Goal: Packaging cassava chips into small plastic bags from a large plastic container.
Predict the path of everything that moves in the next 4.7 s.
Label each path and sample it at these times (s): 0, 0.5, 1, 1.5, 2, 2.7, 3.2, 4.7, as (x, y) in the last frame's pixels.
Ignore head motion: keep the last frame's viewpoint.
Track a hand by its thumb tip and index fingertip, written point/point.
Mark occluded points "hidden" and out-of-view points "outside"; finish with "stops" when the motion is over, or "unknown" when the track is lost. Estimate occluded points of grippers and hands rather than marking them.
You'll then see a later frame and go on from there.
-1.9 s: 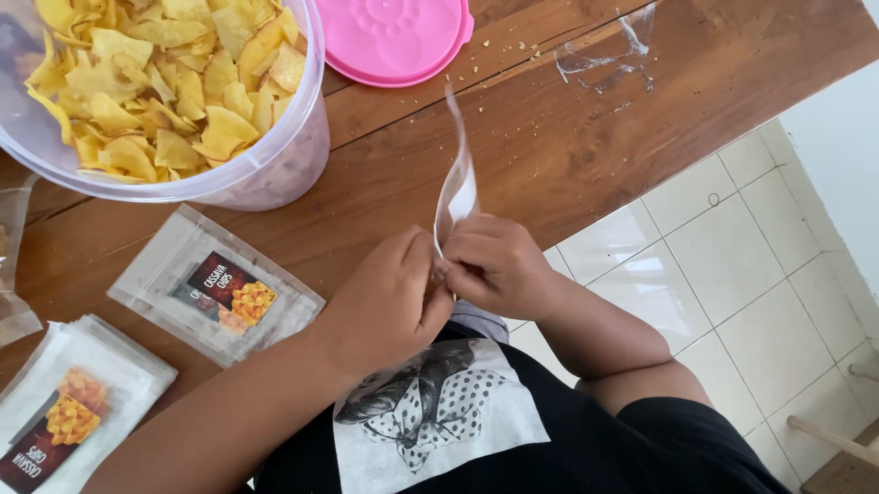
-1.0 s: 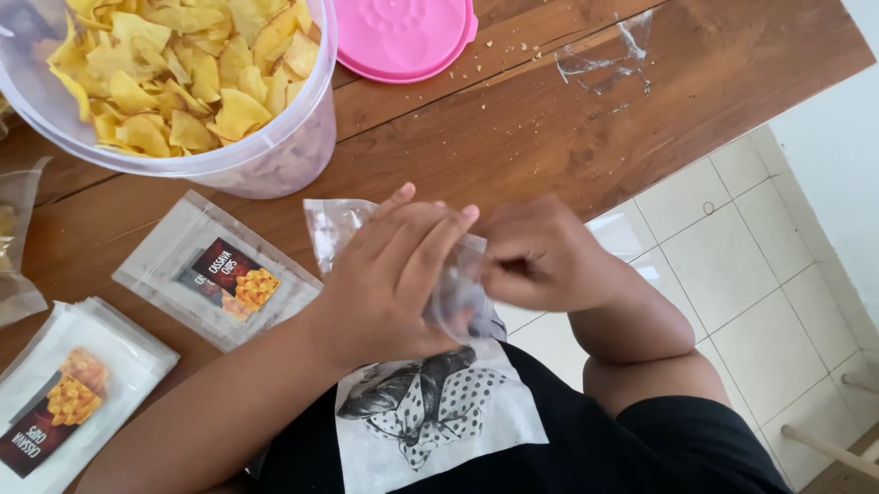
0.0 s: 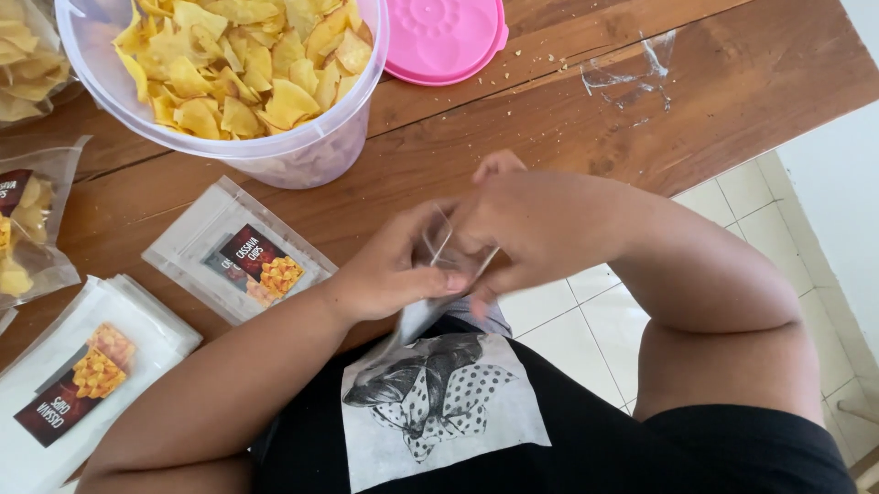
small clear cassava chips pouch: (439, 277) (505, 243) (504, 248) (327, 237) (384, 228) (390, 232) (452, 278) (447, 275)
large clear tub of chips: (227, 62) (227, 62) (227, 62) (227, 62) (227, 62) (236, 31) (437, 69) (439, 84)
left hand: (465, 282)/(478, 211) (469, 318)/(495, 258) (454, 304)/(457, 287) (395, 274)/(367, 156) (418, 277)/(406, 169) (415, 279)/(410, 178) (457, 341)/(485, 239) (456, 331)/(482, 231)
right hand: (470, 326)/(486, 299) (548, 261)/(536, 270) (545, 276)/(539, 256) (401, 258)/(369, 264) (411, 113)/(389, 126) (373, 110)/(372, 117) (509, 181)/(493, 155) (482, 61)/(476, 32)

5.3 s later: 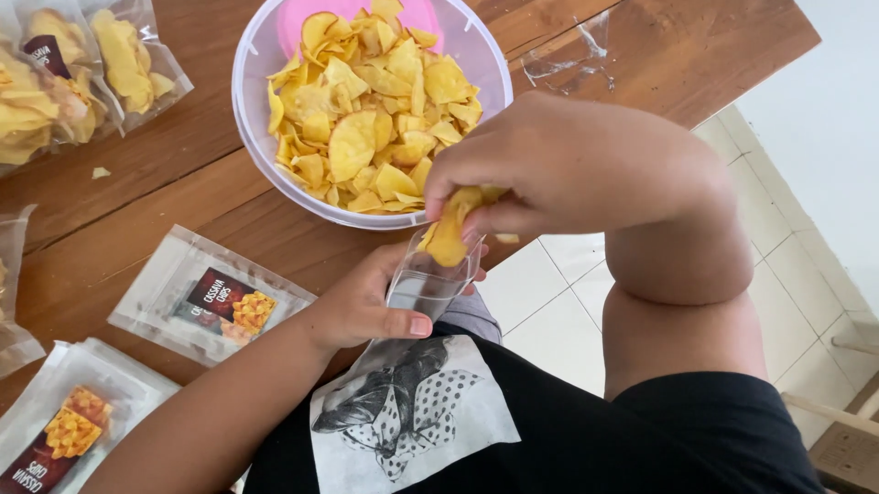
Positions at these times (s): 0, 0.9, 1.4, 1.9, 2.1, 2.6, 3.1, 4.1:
small clear cassava chips pouch: (423, 291) (415, 289) (429, 277) (423, 273) (414, 278) (410, 295) (308, 324) (248, 331)
filled bag of chips, plain clear face: (135, 62) (135, 62) (135, 62) (135, 62) (135, 62) (135, 62) (135, 62) (79, 37)
handful of yellow chips: (453, 226) (428, 285) (438, 276) (428, 273) (421, 279) hidden hidden hidden
handful of yellow chips: hidden hidden hidden (430, 116) (423, 126) (423, 264) hidden hidden
left hand: (433, 325)/(475, 263) (431, 319)/(443, 266) (448, 329)/(472, 228) (440, 324)/(467, 227) (428, 313)/(465, 225) (434, 318)/(466, 253) (325, 379)/(338, 262) outside
right hand: (468, 233)/(447, 213) (433, 244)/(425, 245) (440, 160)/(394, 110) (427, 130)/(424, 112) (446, 105)/(432, 109) (457, 237)/(463, 256) (272, 398)/(264, 370) outside

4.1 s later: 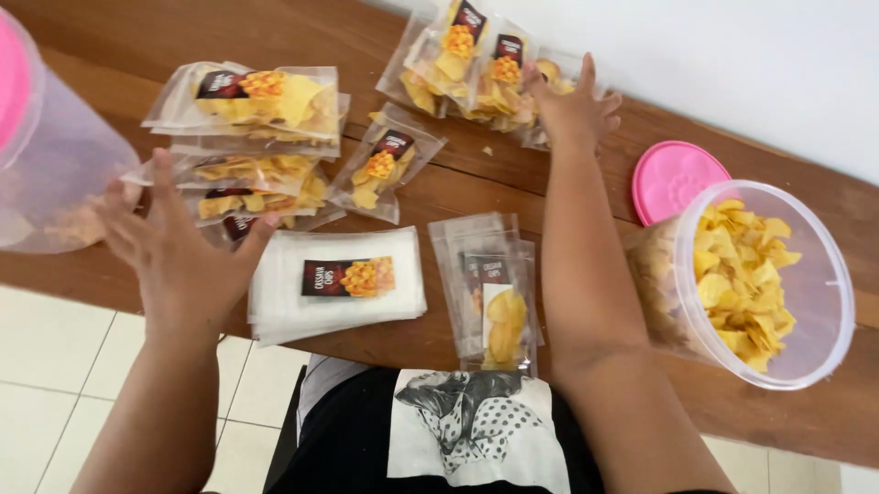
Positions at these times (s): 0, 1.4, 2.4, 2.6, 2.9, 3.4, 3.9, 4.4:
small clear cassava chips pouch: (503, 316) (503, 316) (501, 316) (515, 327) (586, 324) (669, 322) (666, 324) (657, 324)
filled bag of chips: (383, 165) (337, 149) (371, 123) stops
filled bag of chips, plain clear face: (556, 85) (455, 78) stops
pile of filled chip bags: (254, 189) (252, 117) (412, 170) stops
handful of yellow chips: hidden hidden hidden hidden hidden hidden (756, 288) (729, 286)
left hand: (270, 218)/(160, 151) (273, 169)/(246, 143) (472, 330)/(440, 304) (501, 339)/(465, 298) (642, 379)/(588, 260) (663, 354)/(655, 273) (647, 388)/(652, 278) (645, 385)/(648, 278)
right hand: (527, 64)/(593, 57) (342, 189)/(343, 109) (501, 301)/(519, 288) (524, 304)/(531, 300) (592, 367)/(592, 359) (688, 311)/(689, 241) (745, 292)/(748, 265) (709, 310)/(726, 260)

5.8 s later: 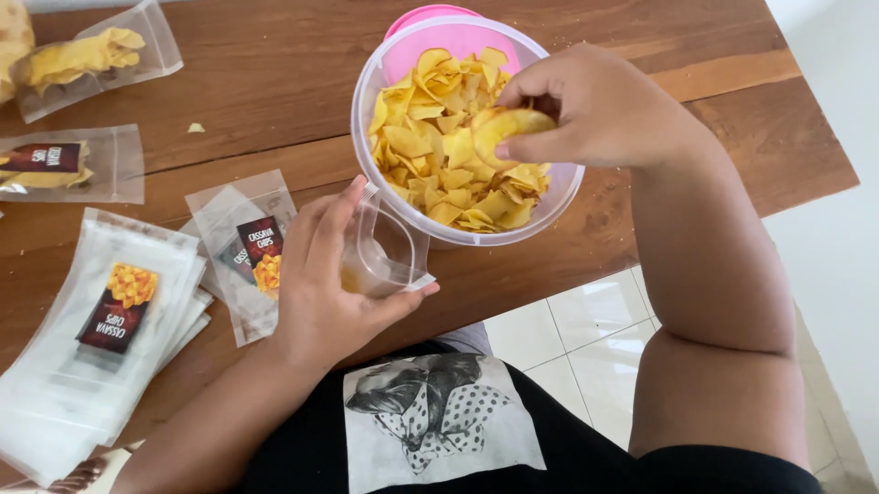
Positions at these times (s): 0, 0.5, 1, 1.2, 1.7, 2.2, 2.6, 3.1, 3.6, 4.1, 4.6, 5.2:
small clear cassava chips pouch: (382, 254) (385, 252) (335, 257) (304, 256) (290, 283) (300, 295) (273, 322) (261, 348) (235, 342) (109, 399) (72, 355) (158, 94)
handful of yellow chips: (508, 134) (421, 223) (360, 239) (330, 257) (326, 270) (334, 279) (318, 299) (326, 318) hidden hidden hidden hidden
left hand: (436, 283)/(361, 186) (425, 266)/(347, 196) (397, 258)/(317, 198) (400, 271)/(291, 193) (347, 293)/(323, 198) (348, 301)/(349, 214) (275, 286)/(357, 230) (299, 325)/(387, 253) (299, 293)/(315, 287) (208, 317)/(208, 321) (98, 298)/(131, 290) (297, 330)/(286, 299)
right hand: (502, 154)/(504, 127) (429, 241)/(425, 219) (380, 257)/(361, 200) (351, 220)/(345, 198) (411, 183)/(428, 142) (431, 147)/(437, 146) (474, 145)/(476, 144) (442, 128)/(443, 97) (323, 285)/(331, 289) (199, 316)/(230, 306) (175, 271)/(206, 202) (205, 150)/(225, 142)

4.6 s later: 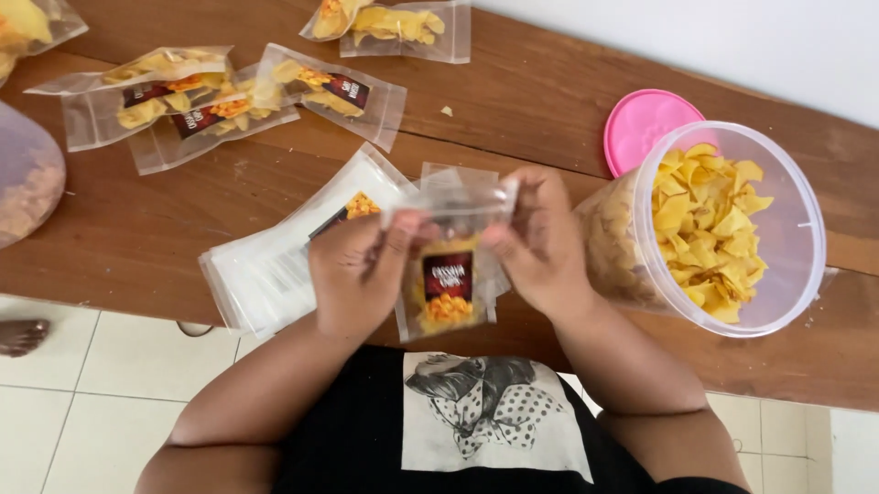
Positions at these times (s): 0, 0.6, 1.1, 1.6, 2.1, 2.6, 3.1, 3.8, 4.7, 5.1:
small clear cassava chips pouch: (448, 268) (454, 76) (444, 88) stops
small clear cassava chips pouch: (460, 178) (459, 235) (460, 264) (565, 315) (631, 332) (629, 331) (633, 315) (619, 265) (592, 266) (600, 272)
left hand: (403, 221)/(418, 225) (458, 308)/(453, 277) (463, 306)/(446, 226) (595, 376)/(566, 241) (676, 399)/(685, 297) (678, 424)/(699, 332) (678, 419)/(697, 327) (644, 350)/(652, 299) (645, 359)/(638, 312) (645, 356)/(642, 316)
right hand: (482, 230)/(503, 184) (445, 128)/(459, 128) (476, 281)/(520, 259) (571, 337)/(578, 338) (683, 396)/(676, 355) (684, 406)/(671, 379) (652, 413)/(639, 344) (594, 364)/(632, 320) (603, 377)/(633, 315) (612, 383)/(639, 316)

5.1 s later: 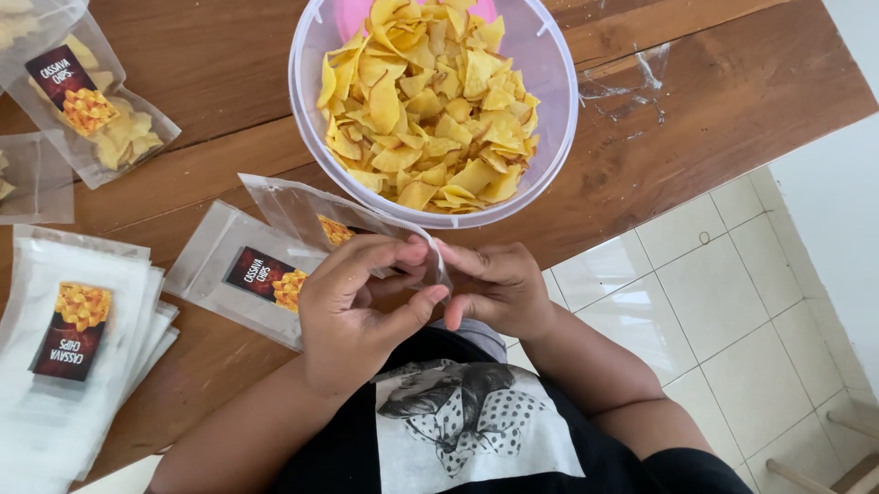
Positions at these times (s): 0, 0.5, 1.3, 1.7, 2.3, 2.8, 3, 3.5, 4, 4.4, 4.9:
small clear cassava chips pouch: (343, 226) (336, 265) (322, 252) (348, 287) (372, 284) (391, 271) (365, 313) (345, 287) (381, 284) (411, 295) (438, 291)
left hand: (444, 287)/(417, 246) (389, 305)/(375, 330) (341, 301)/(325, 328) (376, 287)/(335, 217) (386, 317)/(347, 251) (265, 251)/(247, 241) (378, 459)/(234, 245) (399, 356)/(382, 237) (418, 351)/(414, 236) (445, 355)/(451, 240) (464, 355)/(475, 247)
right hand: (440, 329)/(432, 241) (407, 297)/(395, 269) (395, 266)/(430, 291) (377, 292)/(414, 275) (404, 294)/(448, 192) (496, 253)/(580, 142) (474, 292)/(398, 316) (435, 219)/(396, 206) (446, 196)/(365, 93) (456, 76)/(454, 83) (437, 182)/(405, 132)

